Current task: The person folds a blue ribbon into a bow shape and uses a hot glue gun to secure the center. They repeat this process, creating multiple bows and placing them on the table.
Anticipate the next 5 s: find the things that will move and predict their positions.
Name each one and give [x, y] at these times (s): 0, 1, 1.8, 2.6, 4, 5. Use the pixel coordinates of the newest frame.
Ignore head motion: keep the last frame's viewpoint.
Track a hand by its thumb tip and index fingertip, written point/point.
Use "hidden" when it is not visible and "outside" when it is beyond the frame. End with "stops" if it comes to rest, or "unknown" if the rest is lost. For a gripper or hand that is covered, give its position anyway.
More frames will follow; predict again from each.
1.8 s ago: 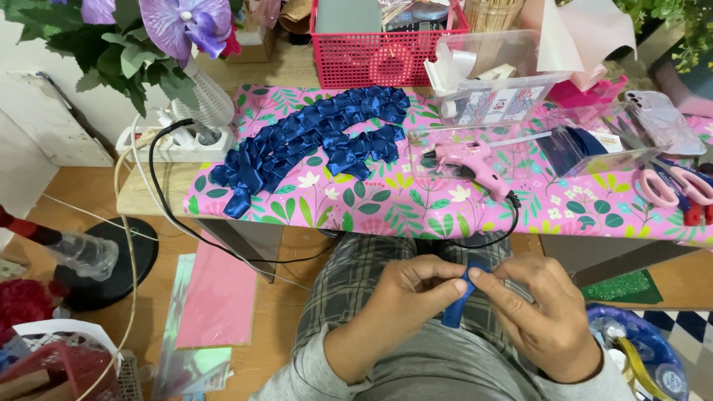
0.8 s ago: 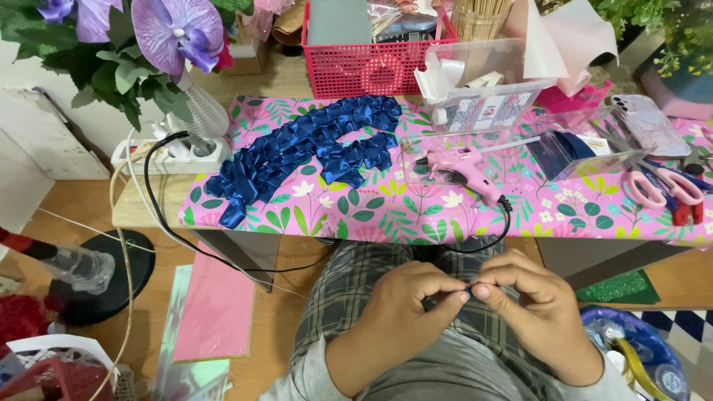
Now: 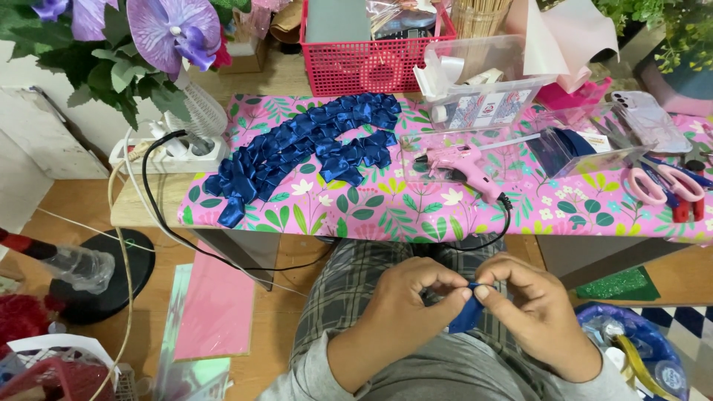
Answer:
blue satin ribbon piece: [468, 310] [474, 290] [467, 274] [461, 268] [468, 278] [467, 287]
left hand: [466, 294]/[466, 291] [467, 283]/[457, 294] [461, 270]/[452, 284] [448, 262]/[442, 278] [459, 273]/[449, 287] [458, 283]/[450, 295]
right hand: [479, 286]/[479, 293] [512, 279]/[488, 258] [484, 307]/[459, 273] [483, 292]/[459, 289] [487, 299]/[462, 287] [486, 300]/[475, 295]

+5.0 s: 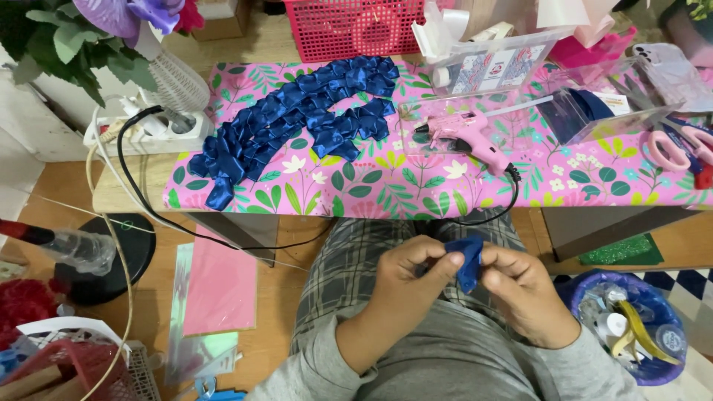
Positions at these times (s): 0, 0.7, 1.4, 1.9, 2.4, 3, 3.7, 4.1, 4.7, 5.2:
blue satin ribbon piece: [467, 262] [464, 246] [470, 252] [471, 255] [475, 255] [483, 262] [482, 261] [475, 258] [361, 130] [326, 135]
left hand: [458, 258]/[449, 271] [456, 250]/[459, 267] [467, 272]/[467, 238] [455, 256]/[463, 271] [458, 257]/[468, 267] [470, 267]/[471, 271] [468, 265]/[468, 268] [457, 259]/[458, 252] [346, 141]/[342, 125] [326, 129]/[314, 108]
right hand: [487, 274]/[476, 268] [481, 279]/[460, 261] [481, 266]/[468, 256] [496, 271]/[472, 246] [500, 277]/[478, 247] [497, 260]/[497, 273] [490, 263]/[487, 270] [498, 270]/[479, 252] [503, 255]/[480, 243] [579, 152]/[579, 138]

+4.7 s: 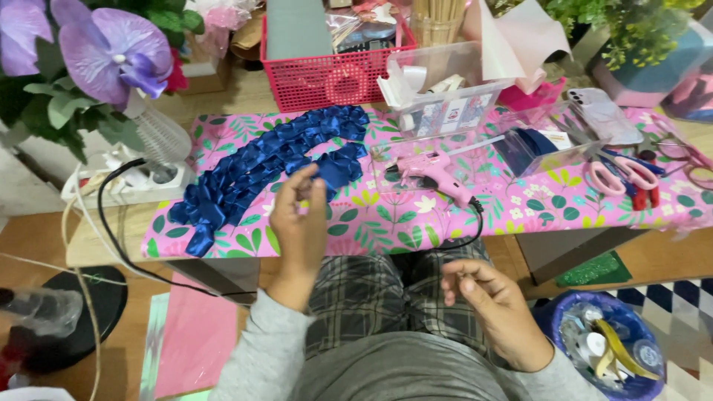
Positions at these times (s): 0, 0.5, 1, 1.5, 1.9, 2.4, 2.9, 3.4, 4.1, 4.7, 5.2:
blue satin ribbon piece: [331, 173] [300, 178] hidden hidden hidden hidden hidden hidden hidden hidden hidden
blue satin ribbon piece: hidden hidden hidden [529, 110] [403, 237] [370, 233] [369, 234] [399, 266] [405, 275] [411, 278] [411, 280]
pink hot glue gun: [432, 172] [432, 172] [432, 172] [432, 172] [432, 172] [418, 164] [433, 164] [513, 274] [484, 306] [474, 308] [472, 306]
left hand: [318, 183]/[313, 169] [300, 173]/[288, 154] [296, 181]/[290, 165] [286, 184]/[289, 173] [394, 230]/[392, 227] [360, 227]/[357, 241] [358, 228]/[359, 241] [387, 251]/[379, 266] [395, 268]/[388, 270] [403, 271]/[397, 272] [404, 273]/[398, 275]
right hand: [465, 278]/[445, 269] [518, 183]/[518, 171] [520, 143]/[522, 127] [526, 116]/[538, 99] [407, 224]/[404, 201] [421, 180]/[439, 170] [432, 189]/[447, 181] [474, 314]/[466, 293] [455, 322]/[452, 310] [434, 317]/[436, 293] [430, 310]/[431, 291]

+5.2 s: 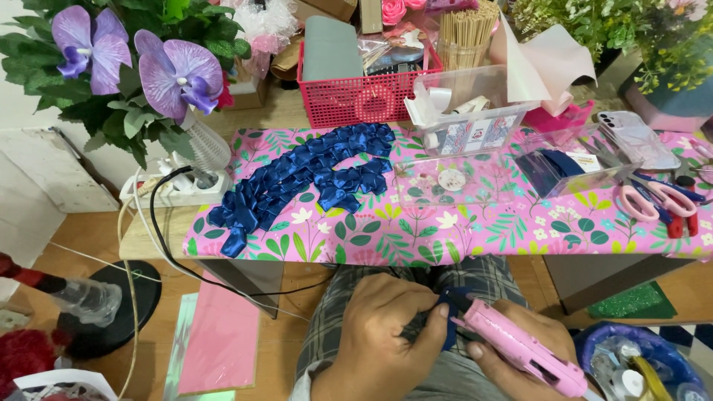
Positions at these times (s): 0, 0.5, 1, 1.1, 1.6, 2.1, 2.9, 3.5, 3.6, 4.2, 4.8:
blue satin ribbon piece: [451, 313] [452, 315] [447, 317] [443, 314] [444, 318] [437, 319] [422, 285] [424, 281] [423, 283] [421, 282] [415, 285]
pink hot glue gun: [517, 346] [520, 343] [528, 341] [533, 341] [531, 337] [532, 319] [483, 352] [479, 350] [481, 349] [483, 350] [494, 342]
left hand: [445, 305]/[438, 307] [444, 306]/[439, 309] [438, 302]/[431, 310] [434, 300]/[428, 309] [435, 303]/[427, 313] [427, 297]/[419, 311] [406, 272]/[396, 293] [409, 273]/[402, 292] [409, 273]/[402, 291] [407, 272]/[399, 292] [400, 270]/[390, 295]
right hand: [468, 344]/[469, 324] [468, 342]/[475, 336] [476, 338]/[470, 307] [479, 339]/[474, 307] [481, 334]/[475, 313] [478, 295]/[489, 292] [449, 358]/[475, 364] [448, 354]/[474, 361] [448, 353]/[473, 360] [450, 352]/[474, 360] [459, 344]/[468, 340]

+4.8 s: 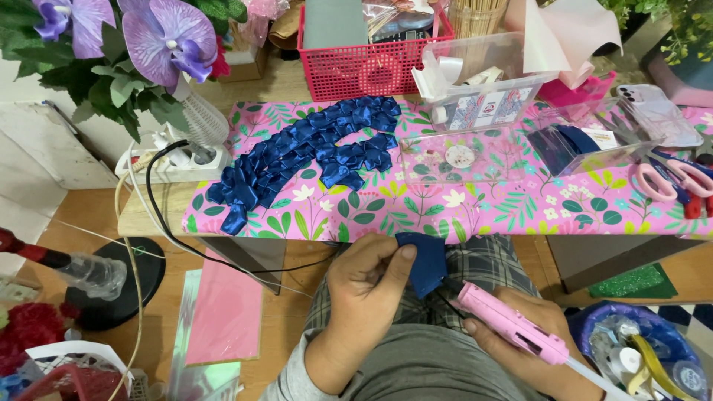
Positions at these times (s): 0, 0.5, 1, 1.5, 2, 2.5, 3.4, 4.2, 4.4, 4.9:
blue satin ribbon piece: [426, 263] [421, 259] [405, 261] [408, 257] [465, 286] [462, 288] [470, 302] [466, 301] [465, 301] [487, 290]
pink hot glue gun: [506, 321] [498, 314] [498, 199] [461, 156] [474, 163] stops
left hand: [410, 247]/[399, 273] [408, 248]/[398, 273] [388, 246]/[376, 273] [393, 242]/[387, 266] [452, 268]/[447, 289] [456, 275]/[460, 265] [467, 292]/[471, 284] [467, 293]/[470, 288] [466, 293]/[471, 288] [474, 300]/[479, 291]
right hand: [467, 322]/[476, 318] [467, 318]/[470, 305] [492, 226]/[495, 212] [472, 165]/[490, 148] [486, 265]/[486, 245] [483, 280]/[480, 266] [493, 278]/[481, 255] [497, 284]/[482, 275] [496, 288]/[479, 275] [499, 292]/[480, 269]

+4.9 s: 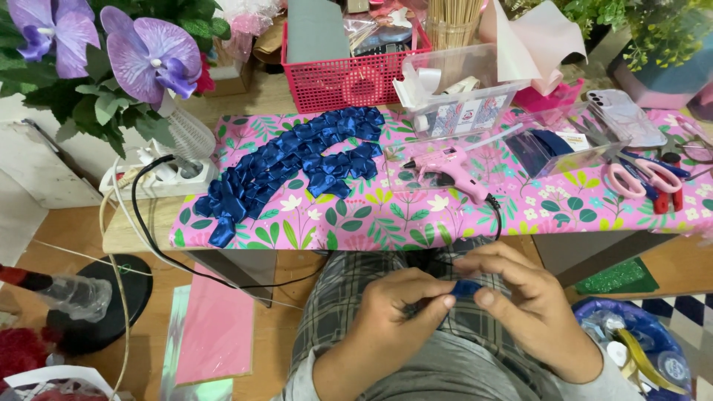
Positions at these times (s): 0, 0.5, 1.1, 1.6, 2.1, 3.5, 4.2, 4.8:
blue satin ribbon piece: [465, 290] [454, 314] [443, 282] [444, 280] [441, 276] [453, 284] [448, 281] [441, 273]
left hand: [452, 300]/[457, 290] [456, 300]/[451, 304] [429, 272]/[430, 277] [427, 270]/[425, 275] [424, 266]/[425, 274] [446, 285]/[448, 277] [439, 285]/[440, 255] [421, 264]/[425, 270]
right hand: [476, 291]/[458, 269] [460, 295]/[456, 297] [464, 292]/[447, 281] [469, 311]/[441, 291] [486, 299]/[437, 283] [452, 294]/[447, 297] [453, 295]/[452, 294] [464, 298]/[444, 284]

